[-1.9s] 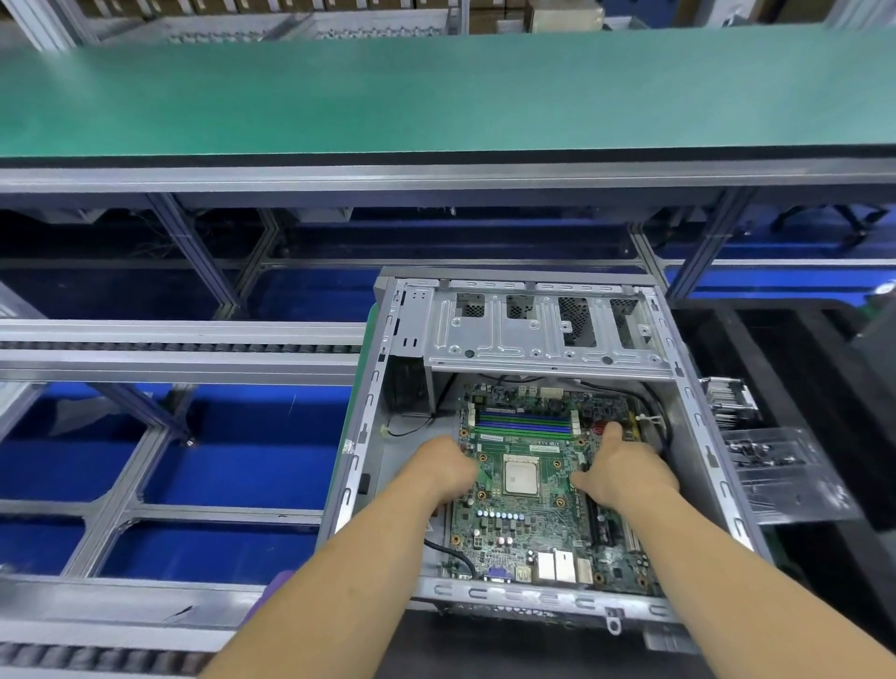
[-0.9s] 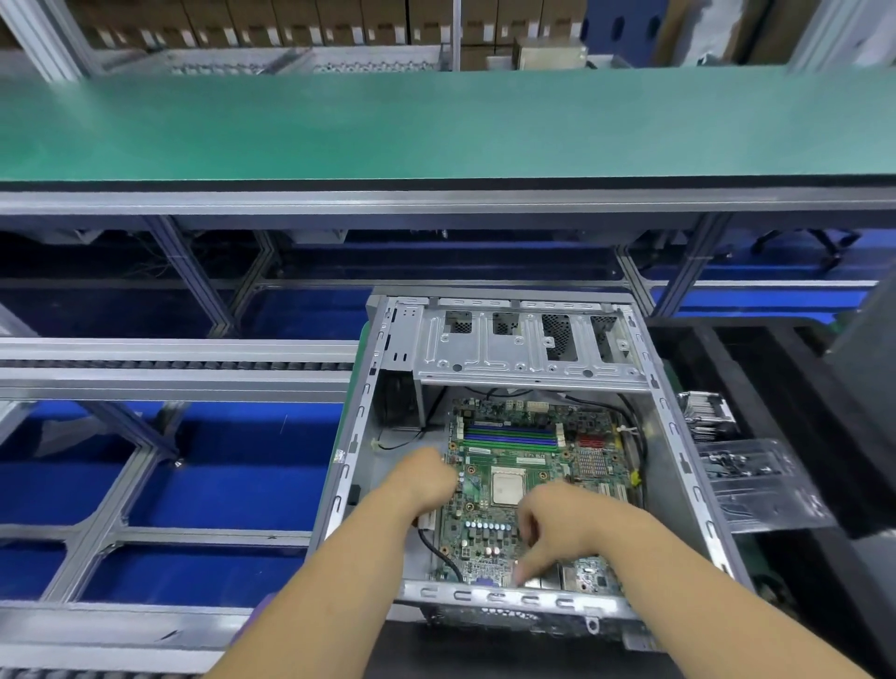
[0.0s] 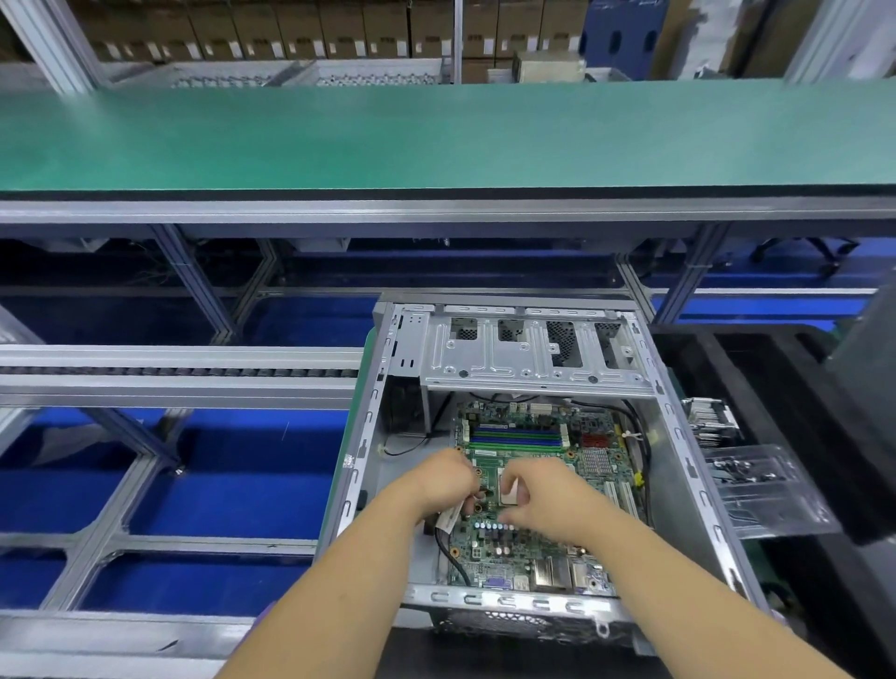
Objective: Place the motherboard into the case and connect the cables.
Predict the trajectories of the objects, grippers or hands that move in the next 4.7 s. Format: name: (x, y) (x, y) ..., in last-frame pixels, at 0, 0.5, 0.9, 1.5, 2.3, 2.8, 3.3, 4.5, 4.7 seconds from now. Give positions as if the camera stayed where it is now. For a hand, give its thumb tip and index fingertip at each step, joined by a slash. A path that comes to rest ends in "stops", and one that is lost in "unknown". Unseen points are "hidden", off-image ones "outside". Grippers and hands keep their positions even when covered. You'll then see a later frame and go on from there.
short black cable with white label: (445, 526) (451, 524) (453, 531) (449, 542) (461, 530) (466, 525) (465, 525) (520, 576) (520, 578)
left hand: (467, 489)/(475, 503) (480, 483)/(480, 496) (455, 443)/(445, 463) (458, 459)/(446, 474) (456, 465)/(444, 479) (478, 486)/(482, 501) (487, 471)/(492, 473) (447, 488)/(451, 499) (432, 476)/(429, 480)
right hand: (494, 523)/(499, 499) (489, 500)/(497, 508) (492, 529)/(487, 531) (494, 553)/(500, 558) (502, 564)/(500, 558) (502, 488)/(485, 491) (488, 492)/(490, 481) (508, 548)/(509, 553) (501, 554)/(502, 557)

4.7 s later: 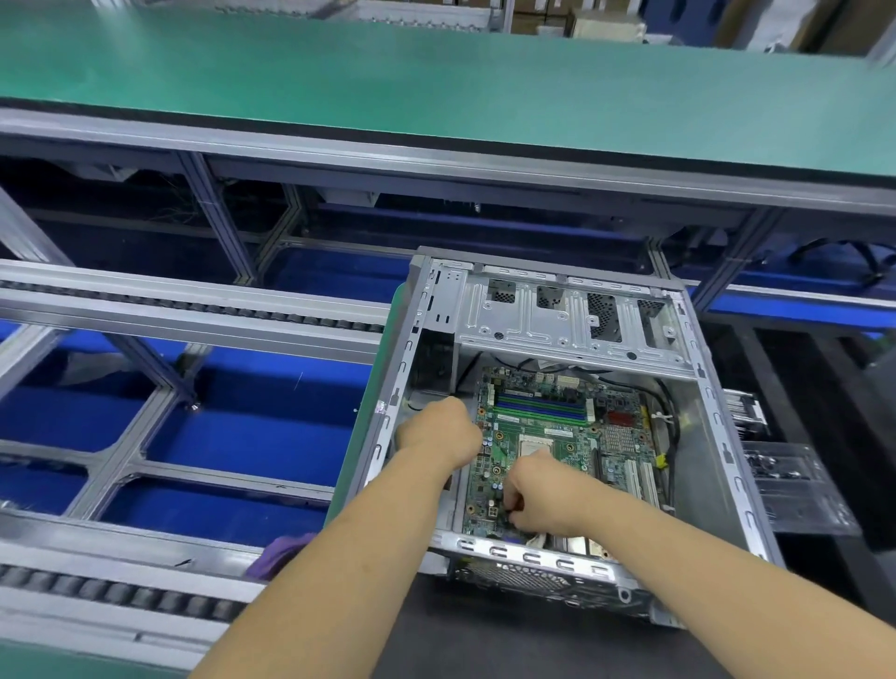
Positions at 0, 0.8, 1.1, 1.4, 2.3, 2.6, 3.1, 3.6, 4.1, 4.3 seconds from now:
short black cable with white label: (533, 540) (533, 539) (533, 538) (521, 513) (474, 488) stops
left hand: (456, 433)/(452, 437) (460, 433)/(461, 440) (462, 435)/(464, 443) (519, 509)/(506, 519) (478, 473)/(486, 475) (475, 472)/(492, 474) (488, 479)/(501, 478) stops
right hand: (517, 515)/(517, 518) (512, 523)/(521, 518) (507, 508)/(529, 520) (531, 505)/(532, 516) (519, 516)/(517, 508) (517, 515)/(509, 515) (513, 523)/(507, 519) (511, 526)/(515, 527) stops

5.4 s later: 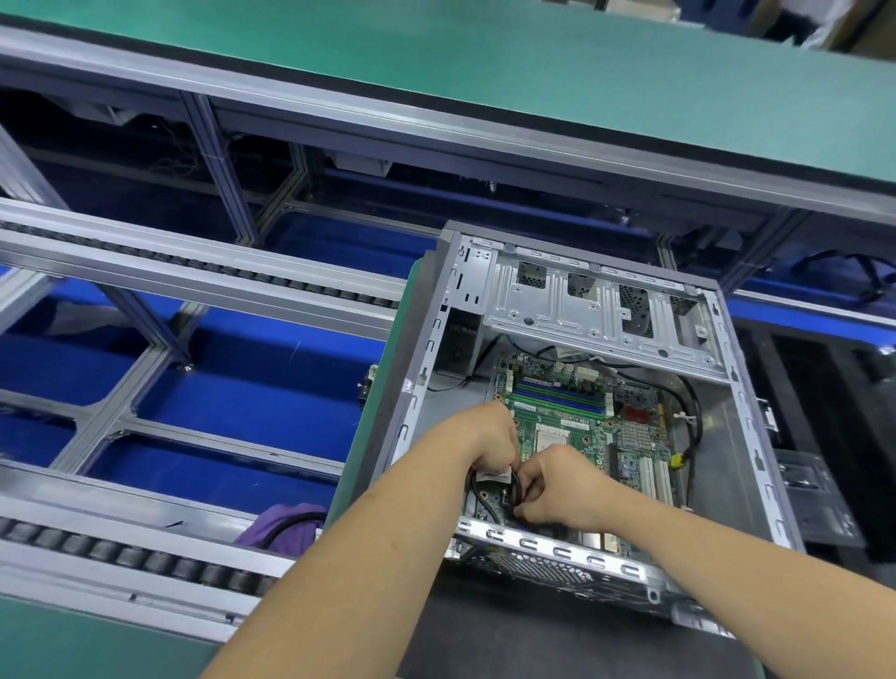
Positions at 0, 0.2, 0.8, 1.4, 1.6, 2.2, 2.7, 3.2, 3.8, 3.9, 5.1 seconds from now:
short black cable with white label: (491, 476) (492, 474) (497, 478) (504, 480) (504, 482) (498, 484) (495, 486) (487, 489) (491, 491) (500, 491) (548, 460)
left hand: (496, 459)/(515, 463) (496, 454)/(510, 458) (494, 460)/(521, 468) (512, 460)/(521, 461) (510, 460)/(516, 464) (500, 456)/(510, 463) (491, 448)/(501, 460) (484, 456)/(492, 465) (486, 451)/(499, 464) (490, 452)/(498, 464) (514, 404)/(512, 371)
right hand: (521, 518)/(526, 515) (518, 517)/(518, 495) (545, 493)/(525, 495) (532, 498)/(541, 507) (537, 503)/(544, 512) (524, 507)/(538, 508) (528, 502)/(536, 506) (522, 499)/(521, 509) (524, 504)/(526, 510) (511, 508)/(533, 511) (621, 444)/(620, 430)

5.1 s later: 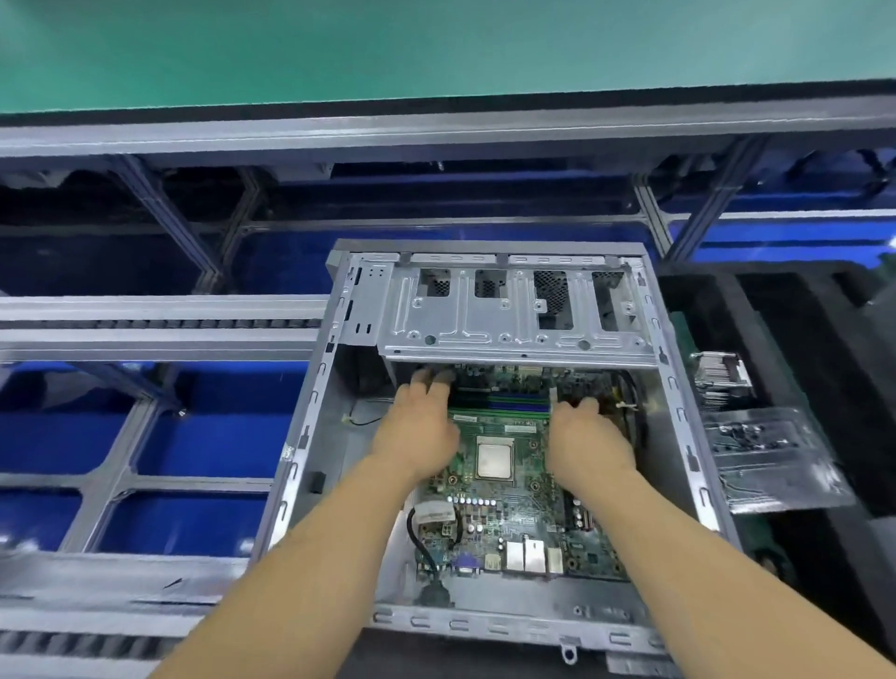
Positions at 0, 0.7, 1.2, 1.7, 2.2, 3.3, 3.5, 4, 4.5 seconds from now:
green motherboard: (525, 472) (524, 484) (525, 484) (522, 495) stops
left hand: (447, 421)/(444, 383) (450, 423)/(446, 384) (454, 424)/(449, 390) (443, 424)/(445, 406) (447, 417)/(445, 405) (446, 419)/(445, 404) (449, 418)/(444, 400) (450, 416)/(451, 405) (460, 419)/(455, 406)
right hand: (568, 442)/(569, 424) (568, 452)/(562, 453) (493, 580)/(537, 575) (498, 577)/(535, 575) (494, 585)/(531, 580) (488, 585)/(534, 578) (486, 585)/(533, 577) (488, 591)/(530, 585) (488, 589)/(535, 585)

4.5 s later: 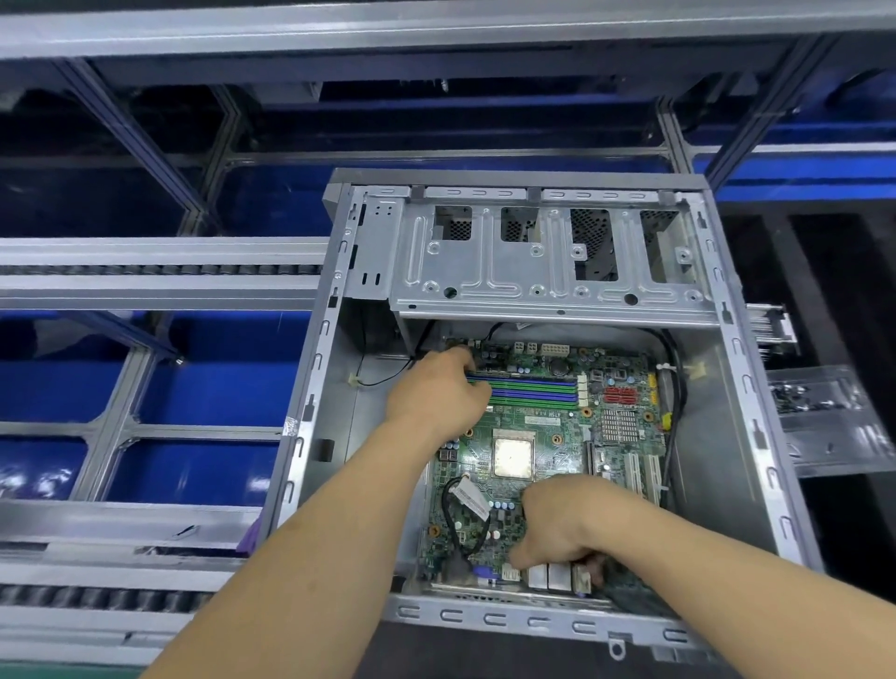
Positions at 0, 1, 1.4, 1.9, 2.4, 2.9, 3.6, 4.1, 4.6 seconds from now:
long black cable with orange connector: (675, 423) (675, 423) (675, 423) (675, 423) (675, 423) (673, 527) (605, 482) (543, 424) (539, 414)
left hand: (480, 380)/(472, 364) (482, 373)/(472, 359) (480, 379)/(467, 357) (478, 378)/(469, 364) (471, 382)/(470, 362) (478, 383)/(470, 357) (455, 359)/(460, 366) (452, 384)/(455, 361) (454, 385)/(460, 358)
right hand: (511, 556)/(561, 554) (512, 545)/(562, 548) (519, 559)/(573, 529) (521, 514)/(572, 525) (583, 411)/(571, 366) (668, 531)/(655, 482) (600, 452)/(596, 469) (539, 425)/(552, 366) (565, 403)/(556, 361)

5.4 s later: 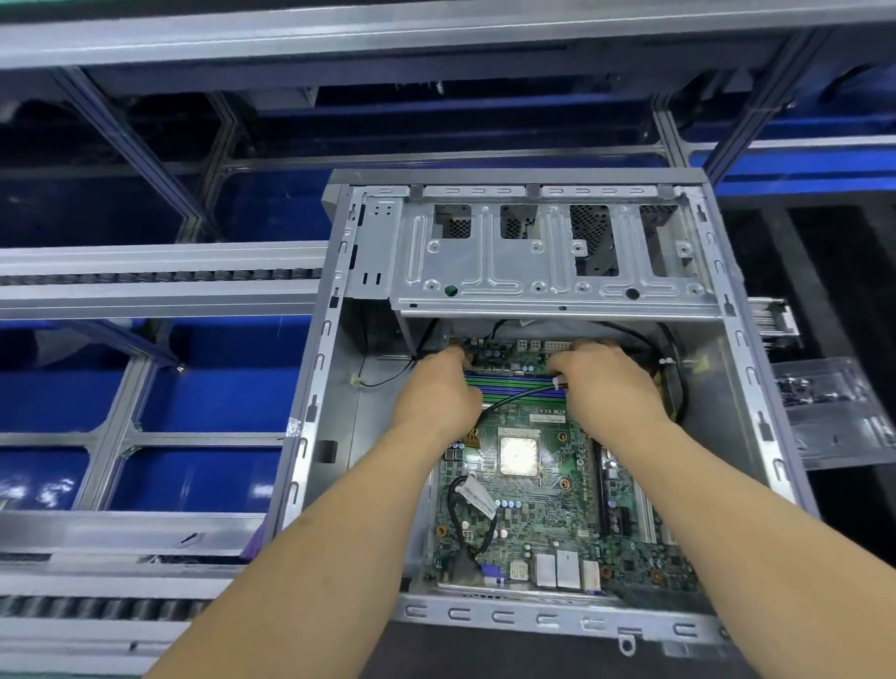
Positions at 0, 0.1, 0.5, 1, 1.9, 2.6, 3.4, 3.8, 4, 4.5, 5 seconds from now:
long black cable with orange connector: (540, 389) (541, 388) (536, 384) (536, 390) (565, 447) (517, 371) (506, 379) stops
right hand: (595, 392)/(558, 373) (597, 390)/(561, 370) (591, 380)/(557, 363) (587, 385)/(561, 369) (620, 440)/(610, 413) (536, 371)/(530, 353) (579, 387)/(550, 368) (576, 388)/(550, 379) (567, 383)/(545, 375) (561, 372)/(549, 371) (588, 389)/(549, 365)

